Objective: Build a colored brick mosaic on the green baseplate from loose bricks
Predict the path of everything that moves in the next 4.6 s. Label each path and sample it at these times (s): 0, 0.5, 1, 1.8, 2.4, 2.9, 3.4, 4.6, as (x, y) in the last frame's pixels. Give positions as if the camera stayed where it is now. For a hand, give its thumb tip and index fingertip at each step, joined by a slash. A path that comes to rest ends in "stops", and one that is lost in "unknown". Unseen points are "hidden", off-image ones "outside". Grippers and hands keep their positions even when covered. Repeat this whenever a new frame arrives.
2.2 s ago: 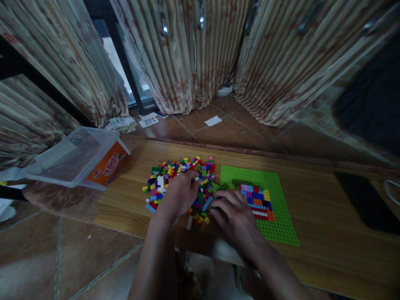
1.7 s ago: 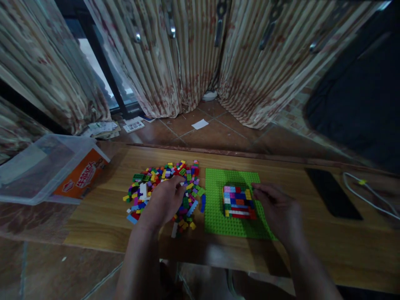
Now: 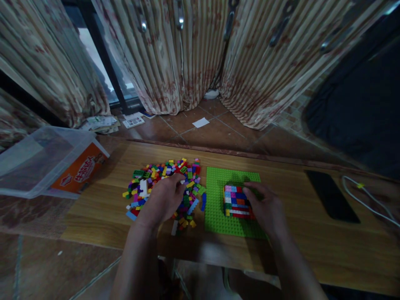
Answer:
left hand: (183, 184)/(187, 183) (182, 186)/(188, 184) (181, 185)/(187, 185) (182, 185)/(187, 186) (183, 185)/(188, 185) (183, 186)/(187, 187) (181, 186)/(185, 188) (225, 196)/(230, 195)
right hand: (246, 189)/(244, 186) (243, 188)/(242, 187) (245, 188)/(244, 188) (248, 185)/(244, 187) (243, 187)/(242, 188) (243, 188)/(241, 186) (184, 237)/(174, 237) (226, 193)/(226, 188)

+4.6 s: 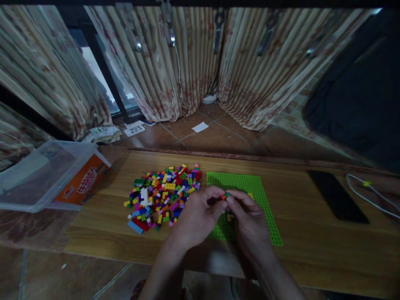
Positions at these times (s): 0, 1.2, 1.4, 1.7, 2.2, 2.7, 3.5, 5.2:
small dark green brick: (227, 195) (250, 195) (249, 195) (247, 194) stops
small red-orange brick: (223, 197) (207, 191) (207, 191) (207, 191) (205, 190) (205, 190) hidden (206, 188)
left hand: (225, 202)/(231, 201) (207, 192)/(211, 193) stops
right hand: (227, 198)/(226, 193) (254, 195)/(250, 196) (253, 195)/(248, 195) (250, 196)/(248, 196) (249, 196)/(248, 197) (253, 190)/(250, 192) (247, 191)/(245, 192) unknown

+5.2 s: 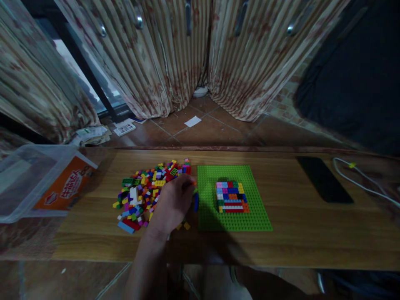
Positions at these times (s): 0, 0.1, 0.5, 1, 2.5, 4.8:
small red-orange brick: (194, 183) (195, 183) (196, 184) (213, 186) hidden hidden
left hand: (194, 187)/(198, 186) (195, 187)/(198, 186) (197, 189)/(198, 187) (215, 191)/(216, 192) (220, 190)/(220, 181) (230, 196)/(242, 189)

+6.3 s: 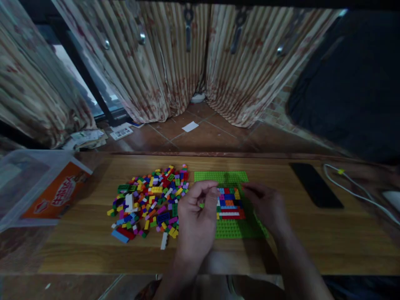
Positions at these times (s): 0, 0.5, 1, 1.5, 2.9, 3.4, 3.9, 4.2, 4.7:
small red brick: hidden hidden hidden hidden hidden hidden hidden (246, 183) (238, 191)
left hand: (216, 189)/(219, 187) (219, 189)/(221, 188) (216, 188)/(219, 187) (214, 189)/(217, 188) (213, 208)/(224, 196) (195, 199)/(208, 189) (187, 193)/(202, 189) (190, 186)/(195, 184) (202, 186)/(205, 184)
right hand: (244, 188)/(241, 186) (242, 190)/(234, 183) (239, 190)/(235, 186) (242, 191)/(238, 182) (174, 205)/(173, 198) (166, 202)/(167, 202) (190, 200)/(188, 195) (245, 186)/(246, 181) (241, 193)/(239, 194)

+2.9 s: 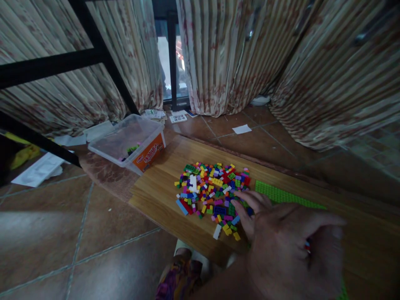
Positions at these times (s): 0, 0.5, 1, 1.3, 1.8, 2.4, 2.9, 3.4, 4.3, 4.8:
small red brick: hidden hidden hidden (344, 220) (317, 222) (313, 221) (313, 221) (312, 221) hidden hidden
left hand: (334, 235)/(362, 229) (302, 212)/(324, 209) (291, 202)/(315, 205) (291, 196)/(298, 196) (300, 200)/(300, 199) (298, 201)/(302, 201) (297, 201)/(303, 202) (297, 201)/(303, 202) (295, 199)/(300, 201) (328, 223)/(353, 228)
right hand: (235, 201)/(234, 194) (225, 194)/(224, 194) (266, 206)/(257, 199) (345, 224)/(340, 218) (324, 227)/(315, 226) (319, 225)/(313, 223) (315, 225)/(312, 223) (327, 222)/(318, 219) (318, 218)/(306, 215) (322, 225)/(311, 222)

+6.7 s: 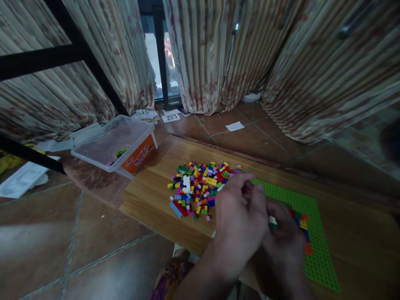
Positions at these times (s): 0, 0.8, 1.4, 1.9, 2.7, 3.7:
small orange brick: hidden (290, 213) (331, 218) (304, 217) stops
left hand: (258, 187)/(259, 179) (295, 207)/(291, 224) (271, 194)/(270, 202) (230, 191)/(230, 190) (270, 220)/(269, 211) (276, 229)/(275, 216)
right hand: (256, 210)/(254, 206) (289, 218)/(288, 212) (336, 220)/(327, 218) (314, 218)/(306, 221) (320, 217)/(305, 222) (309, 217)/(303, 223)

